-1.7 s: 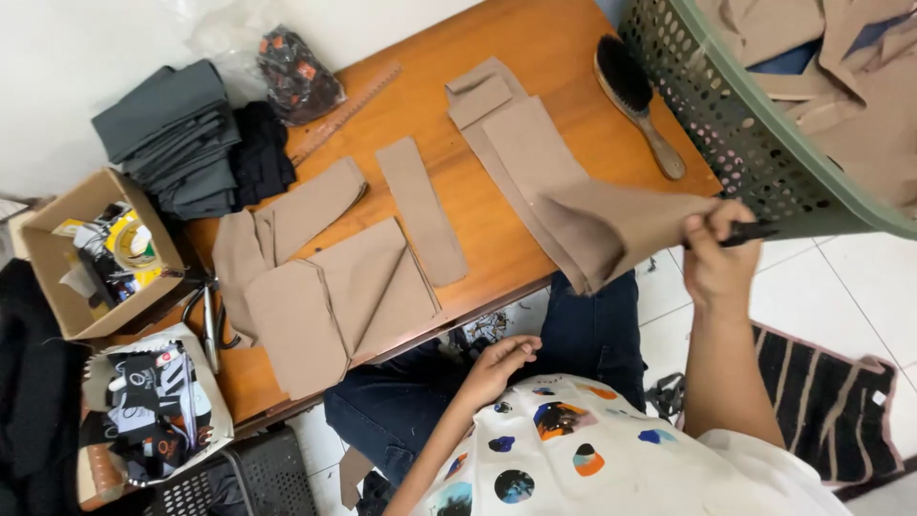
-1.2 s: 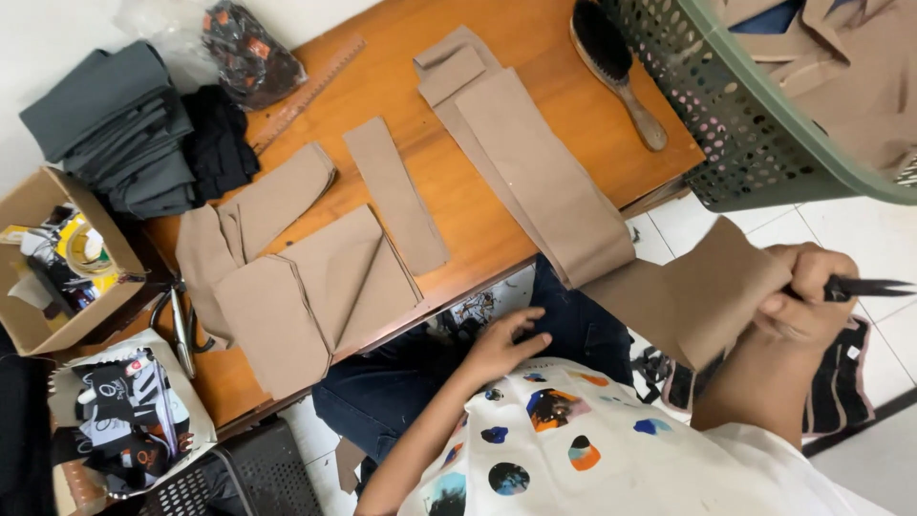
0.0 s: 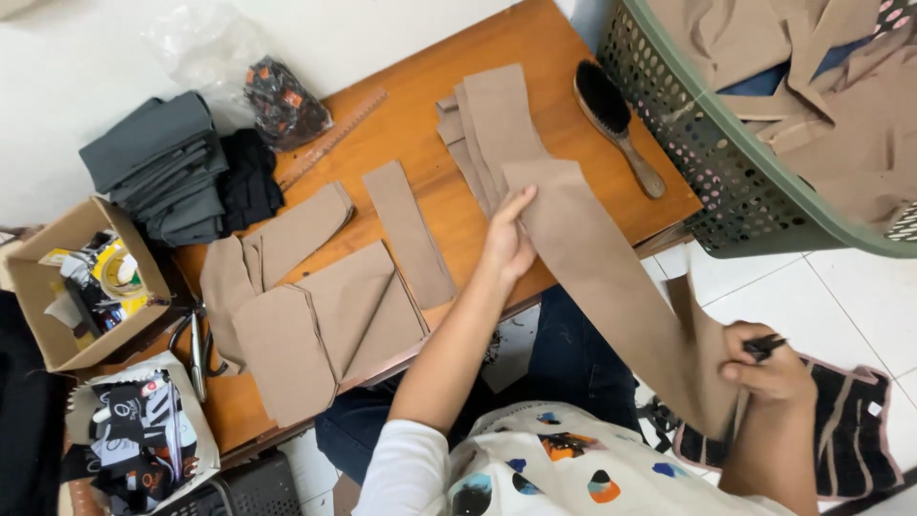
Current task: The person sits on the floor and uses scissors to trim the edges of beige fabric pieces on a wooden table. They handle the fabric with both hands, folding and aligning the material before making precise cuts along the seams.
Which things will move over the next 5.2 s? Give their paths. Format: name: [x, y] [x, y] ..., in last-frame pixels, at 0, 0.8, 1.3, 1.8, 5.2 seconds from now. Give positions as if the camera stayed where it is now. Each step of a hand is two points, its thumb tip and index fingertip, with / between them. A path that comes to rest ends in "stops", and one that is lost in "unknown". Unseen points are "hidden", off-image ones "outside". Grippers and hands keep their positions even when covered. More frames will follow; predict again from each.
black thread snips: [764, 345] [670, 281] [527, 284] [580, 76] hidden
long beige fabric strip: [616, 287] [547, 327] [523, 348] [481, 312] [439, 271]
bunch of long beige fabric strips: [480, 136] [480, 136] [480, 136] [521, 36] [548, 123]
left hand: [535, 189]/[543, 177] [548, 309]/[578, 307] [532, 355]/[546, 330] [502, 377]/[538, 344] [427, 431]/[439, 398]
right hand: [719, 370]/[755, 362] [632, 279]/[668, 292] [523, 301]/[525, 279] [584, 48]/[591, 59] unknown

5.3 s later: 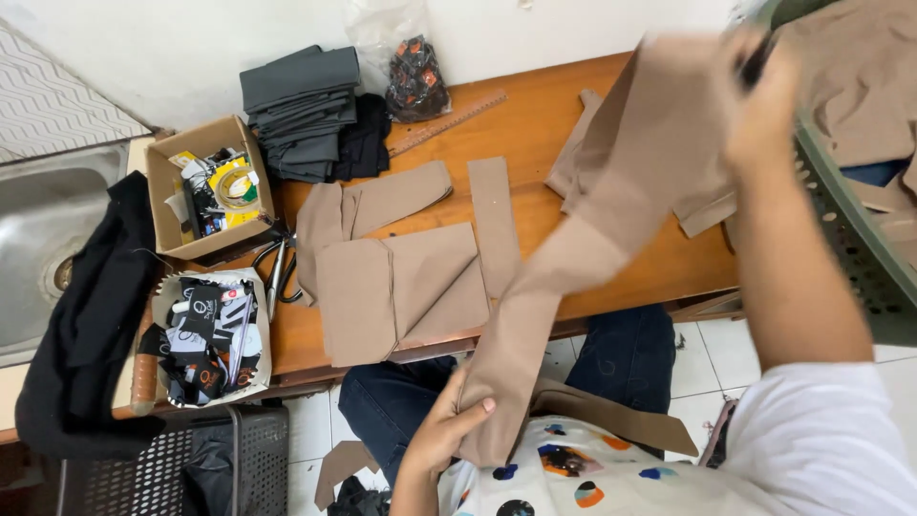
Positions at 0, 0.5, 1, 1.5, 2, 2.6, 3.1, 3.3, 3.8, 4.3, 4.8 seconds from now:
black thread snips: [755, 60] [563, 381] [659, 191] [793, 1] [702, 216] [672, 144] [666, 207] [669, 239] [593, 394] [629, 325] [648, 297]
long beige fabric strip: [537, 294] [525, 319] [537, 328] [537, 271] [520, 312] [432, 276] [373, 347] [413, 335] [447, 337] [535, 340] [537, 366]
left hand: [494, 402]/[483, 356] [502, 375]/[508, 351] [496, 446]/[500, 444] [444, 441]/[444, 398] [415, 456]/[409, 420] [247, 454]/[248, 466] outside outside [519, 424]/[476, 346] [507, 400]/[498, 411] [507, 424]/[482, 431]
right hand: [727, 53]/[733, 69] [540, 374]/[554, 377] [614, 186]/[616, 179] [729, 13]/[768, 8] [685, 193]/[691, 202] [646, 124]/[678, 134] [653, 182]/[656, 162] [624, 243]/[655, 249] [546, 413]/[586, 413] [596, 330]/[614, 341] [596, 302]/[631, 312]

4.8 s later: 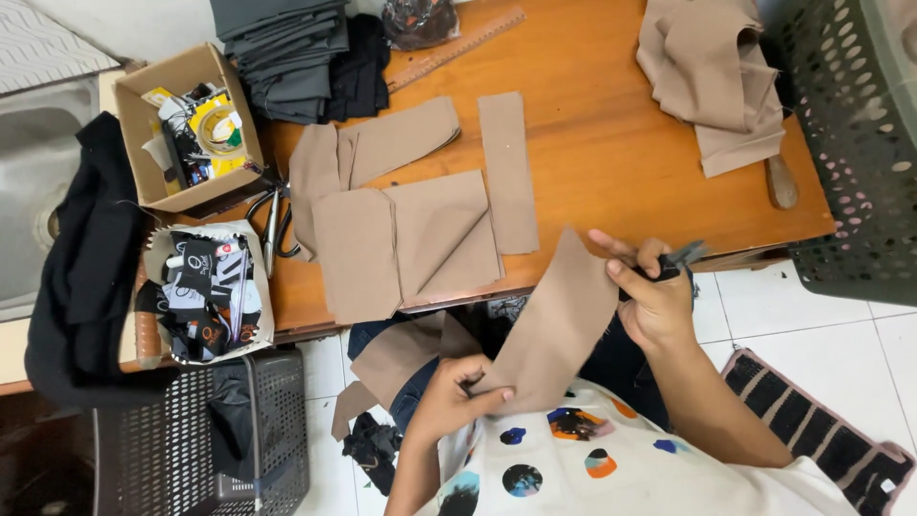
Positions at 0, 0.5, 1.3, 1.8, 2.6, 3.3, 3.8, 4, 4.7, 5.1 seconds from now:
black thread snips: [673, 261] [628, 297] [614, 311] [613, 315] [555, 332] [507, 247] [479, 196] [430, 185] [450, 195] [425, 162]
long beige fabric strip: [545, 333] [521, 332] [525, 358] [523, 345] [504, 341] [406, 400] [386, 446] [366, 447] [352, 430] [347, 432]
left hand: [511, 392]/[485, 397] [534, 357]/[537, 306] [509, 350]/[516, 360] [515, 347]/[522, 348] [509, 322]/[510, 318] [409, 441]/[424, 430] outside outside/[377, 509] [349, 481]/[363, 483] [339, 486]/[355, 488]
right hand: [613, 264]/[653, 277] [559, 315]/[608, 317] [555, 341]/[603, 338] [560, 346]/[602, 344] [552, 314]/[549, 359] [582, 234]/[583, 261] [464, 217]/[474, 194] [433, 209]/[445, 184] [468, 258]/[469, 196] [426, 204]/[432, 179]

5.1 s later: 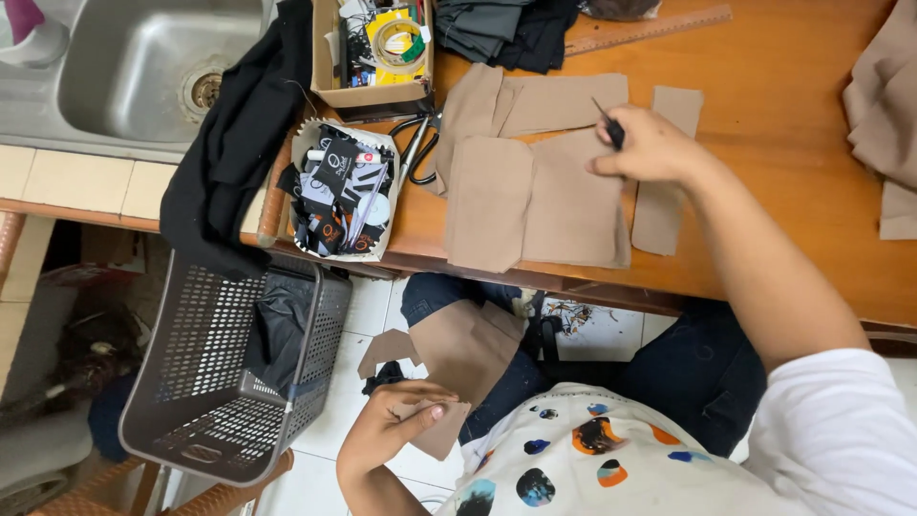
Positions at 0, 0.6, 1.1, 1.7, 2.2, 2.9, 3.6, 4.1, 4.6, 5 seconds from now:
black thread snips: [610, 126] [484, 179] [671, 168] [658, 121] [516, 261] [729, 145] [751, 108] [749, 110] [716, 129] [724, 124]
long beige fabric strip: [458, 361] [455, 354] [470, 337] [468, 342] [465, 345] [591, 211] [617, 190] [622, 203] [623, 177] [623, 175]
stack of wide beige fabric panels: [537, 201] [479, 206] [490, 193] stops
short beige fabric strip: [663, 179] [663, 179] [663, 164] [597, 152] [461, 179] stops
left hand: [443, 408]/[453, 416] [466, 406]/[478, 404] [478, 379]/[491, 379] [474, 382]/[487, 383] [468, 384]/[481, 380] [670, 125]/[654, 129] [671, 117]/[665, 123] [704, 125]/[696, 117] [694, 93]/[685, 87] [694, 98]/[680, 78]
right hand: [591, 169]/[609, 145] [472, 186]/[477, 179] [655, 178]/[685, 180] [601, 130]/[645, 133] [487, 263]/[490, 246] [740, 107]/[717, 142] [701, 128]/[741, 126] [702, 128]/[740, 128] [718, 102]/[698, 126] [722, 99]/[702, 130]

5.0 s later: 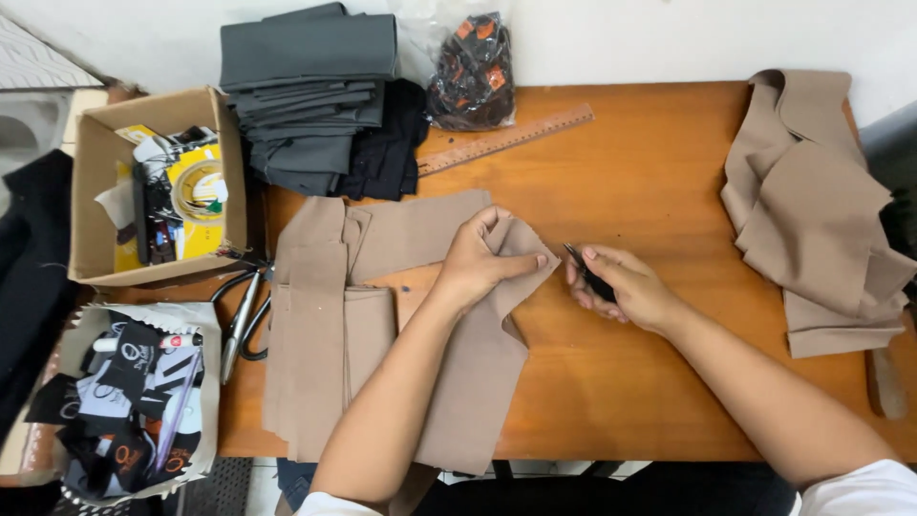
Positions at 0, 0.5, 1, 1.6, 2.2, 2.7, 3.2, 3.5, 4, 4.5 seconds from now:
black thread snips: [590, 275] [582, 287] [581, 289] [581, 286] [584, 289] [583, 290] [584, 291] stops
right hand: [582, 248]/[569, 279] [572, 258]/[572, 291] [570, 257]/[567, 296] [569, 253]/[575, 294] [569, 254]/[582, 294] stops

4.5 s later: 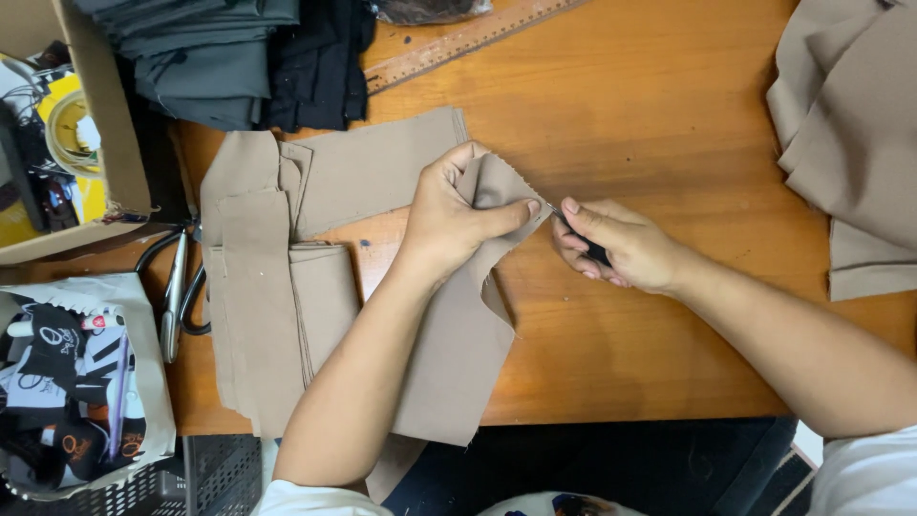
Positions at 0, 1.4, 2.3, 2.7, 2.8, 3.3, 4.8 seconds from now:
left hand: [539, 201]/[519, 171] [521, 204]/[503, 189] [533, 211]/[512, 193] [533, 211]/[514, 193] [533, 212]/[514, 194] [537, 212]/[521, 193] [559, 218]/[541, 198]

